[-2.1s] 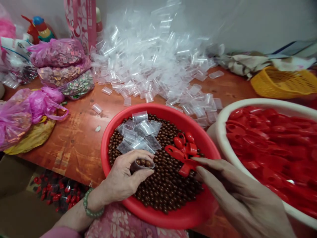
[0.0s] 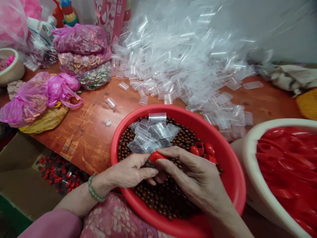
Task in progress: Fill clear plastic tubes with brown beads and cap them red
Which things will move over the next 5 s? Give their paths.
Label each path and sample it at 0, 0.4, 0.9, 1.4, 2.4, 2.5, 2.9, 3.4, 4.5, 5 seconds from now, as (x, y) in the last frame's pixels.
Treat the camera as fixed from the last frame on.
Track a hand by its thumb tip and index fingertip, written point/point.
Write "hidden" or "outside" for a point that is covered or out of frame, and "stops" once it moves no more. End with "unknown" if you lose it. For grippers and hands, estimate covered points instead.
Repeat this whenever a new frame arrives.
clear plastic tube: (153, 165) (151, 164) (148, 163) (149, 166) (159, 167) (160, 167) (164, 168) hidden (145, 153) (81, 128)
red plastic cap: (157, 157) (155, 156) (150, 156) (150, 159) (162, 153) (162, 152) (165, 157) hidden (148, 141) (83, 121)
left hand: (170, 176)/(167, 174) (165, 175)/(163, 172) (163, 170)/(162, 171) (163, 173)/(163, 177) (151, 136)/(173, 167) (146, 134)/(180, 167) (160, 139)/(183, 167) (144, 120)/(164, 133) (143, 148)/(151, 144) (123, 147)/(125, 137)
right hand: (160, 160)/(154, 158) (157, 159)/(152, 158) (142, 170)/(147, 149) (144, 172)/(146, 152) (149, 171)/(157, 144) (151, 170)/(159, 142) (157, 172)/(164, 142) unknown

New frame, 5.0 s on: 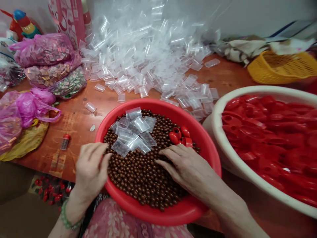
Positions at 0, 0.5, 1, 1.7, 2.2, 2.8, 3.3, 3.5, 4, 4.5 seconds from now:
clear plastic tube: hidden (122, 149) (144, 170) (142, 164) (144, 167) (140, 163) (144, 161) (143, 161) stops
handful of brown beads: hidden hidden (159, 158) (163, 157) (165, 157) (150, 156) hidden hidden hidden hidden
left hand: (106, 153)/(105, 143) (124, 149)/(125, 145) (148, 173)/(148, 171) (146, 167)/(148, 163) (157, 168)/(147, 165) (155, 172)/(155, 160) (150, 171)/(152, 166) (150, 170)/(152, 165) (146, 168)/(148, 162) (147, 164)/(152, 159)
right hand: (157, 159)/(159, 157) (145, 169)/(143, 167) (162, 145)/(154, 150) (165, 141)/(163, 146) (175, 140)/(165, 146) (171, 138)/(151, 146) (184, 141)/(163, 149) (182, 144)/(162, 150) (190, 151)/(186, 149) (185, 164)/(177, 168)

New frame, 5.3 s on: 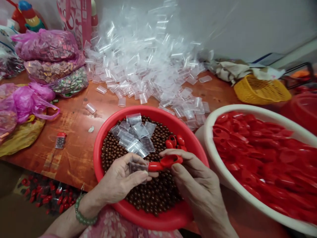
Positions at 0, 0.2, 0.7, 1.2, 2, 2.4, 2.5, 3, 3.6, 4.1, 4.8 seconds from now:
clear plastic tube: (139, 168) (137, 164) (139, 166) (137, 167) (134, 162) (133, 164) (132, 164) (131, 167) (129, 168) (122, 162) (124, 168)
red plastic cap: (166, 162) (163, 167) (160, 165) (157, 160) (155, 155) (144, 157) (139, 158) (134, 161) (132, 163) (129, 158) (131, 162)
left hand: (155, 173)/(148, 167) (153, 171)/(148, 165) (151, 176)/(154, 160) (156, 179)/(160, 158) (147, 169)/(153, 156) (147, 169)/(154, 162) (147, 170)/(156, 163) (144, 172)/(153, 168) (141, 173)/(150, 170) (150, 168)/(152, 165) (153, 176)/(152, 163)
right hand: (170, 163)/(166, 156) (164, 172)/(161, 162) (160, 171)/(156, 161) (156, 166)/(154, 152) (154, 156)/(153, 148) (145, 162)/(141, 155) (142, 166)/(137, 157) (141, 166)/(135, 163) (141, 170)/(133, 162) (130, 174)/(131, 147) (130, 178)/(129, 153)

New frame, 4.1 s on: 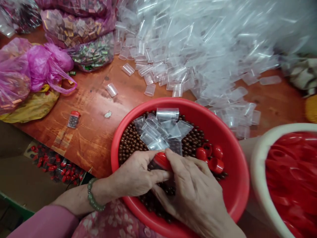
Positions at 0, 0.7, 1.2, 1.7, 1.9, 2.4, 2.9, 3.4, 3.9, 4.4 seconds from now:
clear plastic tube: (158, 167) (160, 175) (157, 179) (99, 137) (81, 123) (57, 107) stops
red plastic cap: (162, 161) (166, 168) (157, 165) (92, 125) (76, 116) (64, 102) stops
clear plastic tube: hidden hidden hidden hidden (159, 142) (165, 148) (183, 175) (172, 179) (169, 175) (165, 170)
left hand: (193, 182)/(190, 175) (197, 194)/(188, 172) (158, 148)/(175, 156) unknown
right hand: (152, 175)/(165, 147) (151, 179)/(163, 154) (148, 175)/(151, 154) (151, 162)/(145, 150) (152, 140)/(158, 132) (161, 153)/(162, 141) (193, 182)/(181, 186) (168, 184)/(164, 178) (156, 171)/(144, 166) (161, 180)/(154, 163)

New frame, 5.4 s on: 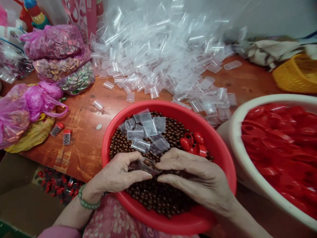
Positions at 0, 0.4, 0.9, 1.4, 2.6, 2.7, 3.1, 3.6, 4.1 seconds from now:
clear plastic tube: (146, 168) (149, 173) (149, 167) (147, 161) (132, 154) (132, 154) (131, 153) (143, 162) (141, 163)
red plastic cap: hidden hidden (190, 155) hidden (152, 164) (152, 164) (158, 162) (165, 156) (160, 151)
left hand: (154, 177)/(152, 175) (152, 178)/(155, 170) (155, 176)/(161, 171) (158, 171)/(157, 166) (148, 161)/(141, 159) (147, 160)/(141, 159) (148, 160)/(143, 159) (160, 171)/(153, 167) (154, 174)/(151, 169)
right hand: (159, 178)/(156, 170) (175, 168)/(174, 157) (191, 157)/(185, 158) unknown

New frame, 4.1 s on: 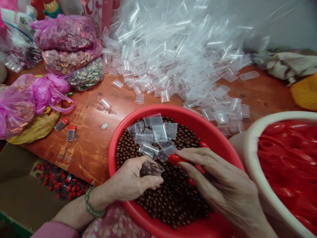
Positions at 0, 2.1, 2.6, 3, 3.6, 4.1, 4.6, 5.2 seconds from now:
clear plastic tube: (151, 169) hidden (61, 136) stops
red plastic cap: (176, 159) (115, 160) (63, 143) stops
clear plastic tube: hidden hidden (167, 155) (164, 159) (161, 166) (162, 169) (162, 173) (180, 172)
clear plastic tube: (149, 150) (149, 150) (149, 150) (148, 155) (147, 163) hidden hidden (156, 176)
left hand: (165, 182)/(161, 176) (107, 150)/(110, 166) (102, 140)/(98, 127) (152, 157)/(154, 153) (138, 165)/(143, 159) (133, 160)/(134, 161) (141, 164)/(140, 168) (156, 189)/(164, 178)
right hand: (179, 163)/(173, 156) (155, 175)/(150, 161) (166, 157)/(164, 145) (169, 161)/(158, 157) (172, 169)/(161, 164) (155, 176)/(150, 173) (166, 176)/(158, 170) (180, 179)/(174, 165)

